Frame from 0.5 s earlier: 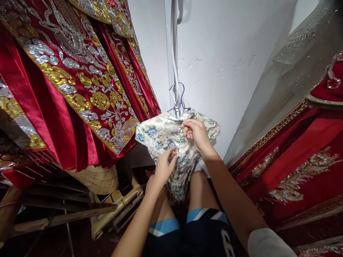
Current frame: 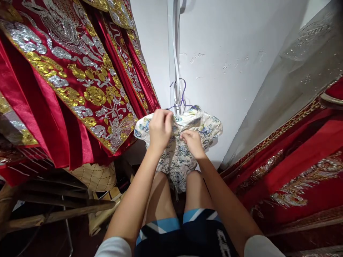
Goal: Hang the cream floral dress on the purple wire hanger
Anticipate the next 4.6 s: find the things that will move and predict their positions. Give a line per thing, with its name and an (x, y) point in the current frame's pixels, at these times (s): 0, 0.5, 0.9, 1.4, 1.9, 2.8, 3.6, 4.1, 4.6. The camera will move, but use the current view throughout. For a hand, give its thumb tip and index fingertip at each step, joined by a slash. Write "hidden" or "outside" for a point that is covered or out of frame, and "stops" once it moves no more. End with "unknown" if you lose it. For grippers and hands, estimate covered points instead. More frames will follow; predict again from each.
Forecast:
cream floral dress: (178, 146) (187, 150) (185, 180) (196, 173) (178, 161) (186, 156) (190, 150) (176, 147) (182, 147)
purple wire hanger: (181, 109) (181, 109) (181, 109) (181, 109) (181, 109) (194, 114) (189, 110) (179, 111) (178, 110)
left hand: (170, 114)/(172, 117) (148, 150)/(148, 154) (178, 160)/(180, 164) (185, 185)/(183, 189) (147, 151)/(149, 151) (160, 118)/(164, 117) (147, 128)/(147, 125) (132, 137)/(131, 137) (156, 146)/(157, 146)
right hand: (183, 134)/(181, 139) (193, 163)/(193, 171) (193, 173)/(190, 166) (198, 134)/(192, 126) (205, 130)/(211, 137) (215, 131)/(221, 115) (227, 120)/(218, 126) (207, 130)/(206, 127) (204, 137)/(198, 137)

